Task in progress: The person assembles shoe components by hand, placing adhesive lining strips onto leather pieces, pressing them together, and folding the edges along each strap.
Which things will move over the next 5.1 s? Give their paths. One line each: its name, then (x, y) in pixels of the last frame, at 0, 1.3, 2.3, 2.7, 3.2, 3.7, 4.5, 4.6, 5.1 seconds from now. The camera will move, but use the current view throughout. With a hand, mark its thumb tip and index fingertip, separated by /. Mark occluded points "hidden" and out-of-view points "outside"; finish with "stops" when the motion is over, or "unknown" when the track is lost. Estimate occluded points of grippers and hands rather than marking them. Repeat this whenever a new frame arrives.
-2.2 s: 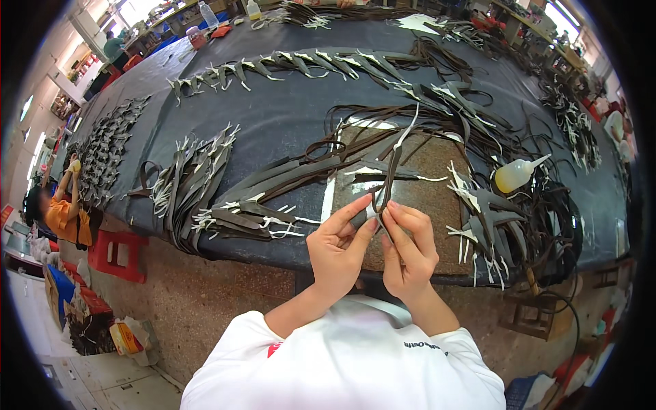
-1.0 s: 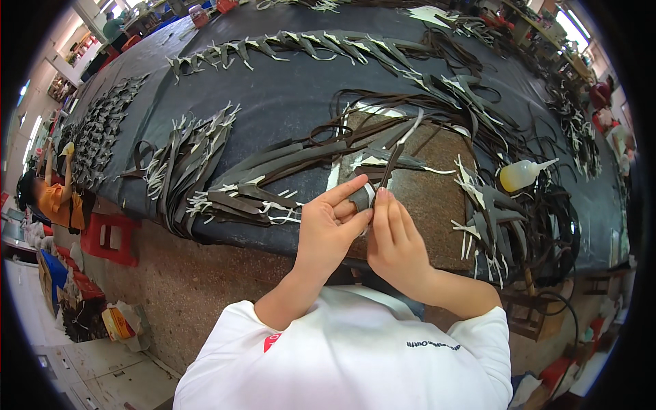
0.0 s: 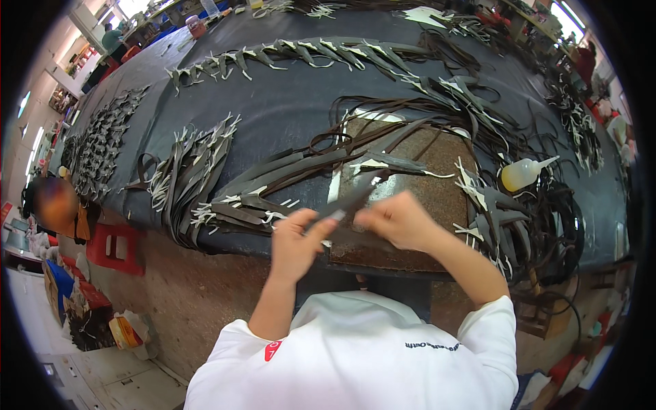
grey leather strap with white tips: (376, 161) (380, 212) (383, 214) (376, 227) (377, 225) (382, 230) (398, 222) (393, 210) (397, 209)
left hand: (333, 219)/(331, 218) (377, 246)/(384, 237) (386, 253)/(399, 233) (371, 265)/(383, 246) (373, 261)/(385, 243) (374, 230)/(378, 225) (395, 236)/(404, 216) (401, 236)/(403, 224) (397, 225)/(402, 220)
right hand: (357, 221)/(374, 226) (415, 244)/(409, 235) (422, 246)/(418, 231) (398, 264)/(397, 246) (412, 258)/(410, 234) (391, 248)/(396, 243) (419, 227)/(417, 222) (417, 228)/(414, 223) (413, 230)/(414, 223)

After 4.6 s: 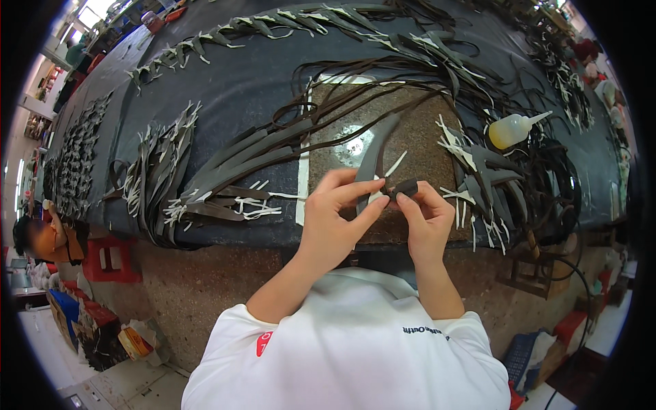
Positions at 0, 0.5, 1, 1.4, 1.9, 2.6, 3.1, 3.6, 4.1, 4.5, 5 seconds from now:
left hand: (380, 208)/(382, 194) (374, 196)/(378, 190) (344, 176)/(339, 167) (371, 198)/(344, 173) (374, 201)/(335, 161) (369, 203)/(341, 178) (363, 199)/(341, 180) (364, 197)/(340, 179) (358, 212)/(338, 171) (360, 202)/(358, 198) (357, 204)/(352, 210)
right hand: (398, 197)/(395, 191) (394, 199)/(393, 192) (400, 195)/(397, 187) (390, 200)/(391, 184) (389, 207)/(389, 188) (388, 223)/(387, 194) (389, 219)/(392, 201) (386, 228)/(392, 202) (390, 204)/(385, 187) (366, 216)/(372, 207) (357, 217)/(368, 221)

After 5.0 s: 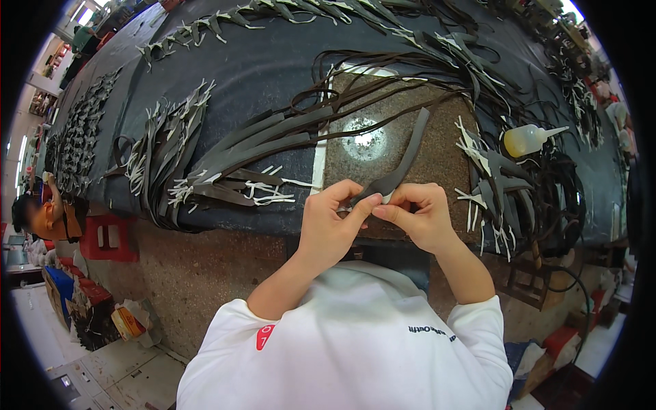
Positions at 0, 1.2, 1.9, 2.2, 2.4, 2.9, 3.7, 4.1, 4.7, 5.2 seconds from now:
grey leather strap with white tips: (387, 184) (349, 186) (298, 163) (240, 166) (240, 166) (240, 166) hidden hidden hidden hidden
grey leather strap with white tips: hidden hidden hidden (418, 39) (412, 33) (405, 3) (375, 167) (374, 162) (371, 168) (366, 177)
left hand: (375, 198)/(369, 203) (322, 211)/(335, 196) (270, 196)/(267, 180) (205, 196)/(190, 182) (213, 203)/(198, 187) (236, 205)/(224, 186) (371, 210)/(374, 188) (376, 197)/(378, 178) (381, 203)/(389, 190) (380, 212)/(393, 189)
right hand: (375, 211)/(384, 216) (364, 195)/(343, 188) (386, 108)/(380, 99) (413, 47)/(421, 42) (405, 40)/(414, 29) (400, 11)/(403, 3) (438, 174)/(433, 163) (454, 157)/(446, 142) (416, 191)/(403, 181) (418, 200)/(403, 185)

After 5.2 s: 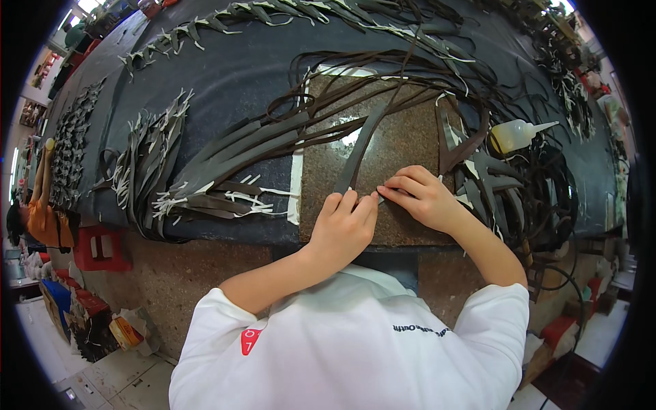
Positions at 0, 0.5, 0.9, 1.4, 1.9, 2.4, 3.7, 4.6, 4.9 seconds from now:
grey leather strap with white tips: (345, 182) (349, 170) (347, 180) (349, 175) (350, 171) (369, 184) (371, 183) (373, 177) (369, 189)
left hand: (361, 217)/(374, 193) (366, 209)/(381, 186) (355, 221)/(363, 198) (352, 216)/(363, 197) (362, 201)/(363, 192) (388, 200)/(357, 160) (370, 199)/(358, 158) (365, 199)/(359, 176) (360, 205)/(357, 211)
right hand: (401, 203)/(385, 189) (401, 209)/(391, 190) (394, 217)/(383, 195) (398, 211)/(391, 185) (373, 212)/(378, 192) (401, 201)/(397, 189) (393, 227)/(394, 202) (388, 203)/(392, 194) (365, 212)/(379, 214)

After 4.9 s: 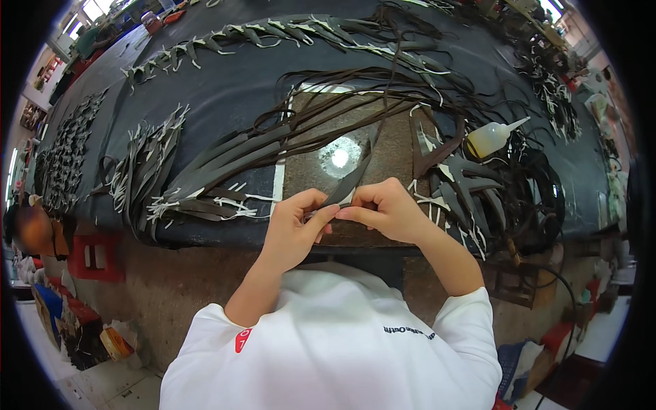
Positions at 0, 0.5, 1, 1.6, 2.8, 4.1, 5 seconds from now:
grey leather strap with white tips: (344, 192) (197, 182) (190, 189) (190, 189) (190, 189) hidden hidden
grey leather strap with white tips: (425, 161) (431, 160) (331, 202) (320, 187) (316, 196) (321, 205) (332, 187)
left hand: (336, 206)/(334, 213) (172, 198)/(171, 201) (313, 198)/(319, 184) (337, 214)/(340, 203) (331, 231)/(338, 208) (338, 216)/(307, 185) (344, 205)/(345, 195)
right hand: (341, 212)/(356, 216) (424, 163)/(439, 169) (342, 244)/(330, 231) (369, 198)/(356, 191) (378, 207)/(363, 191) (346, 210)/(349, 203) (350, 197)/(362, 206)

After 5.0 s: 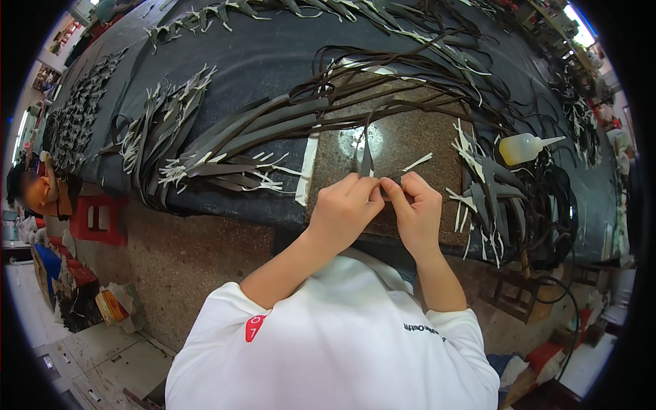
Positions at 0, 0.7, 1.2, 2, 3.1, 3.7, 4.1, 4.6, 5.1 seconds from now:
grey leather strap with white tips: (367, 170) (370, 175) (372, 173) (370, 177) (367, 181) (370, 183) stops
left hand: (376, 190)/(378, 180) (381, 188)/(367, 150) (378, 184)/(372, 157) (385, 192)/(387, 184) (379, 191)/(376, 168) (377, 192)/(375, 170) (378, 195)/(378, 173) (373, 196)/(377, 178) (376, 205)/(374, 168)
right hand: (384, 183)/(392, 194) (385, 194)/(391, 178) (392, 206)/(389, 178) (400, 198)/(399, 188) (394, 197)/(392, 178) (392, 209)/(391, 182) (398, 212)/(396, 185) (393, 218)/(393, 193) (397, 217)/(400, 190)

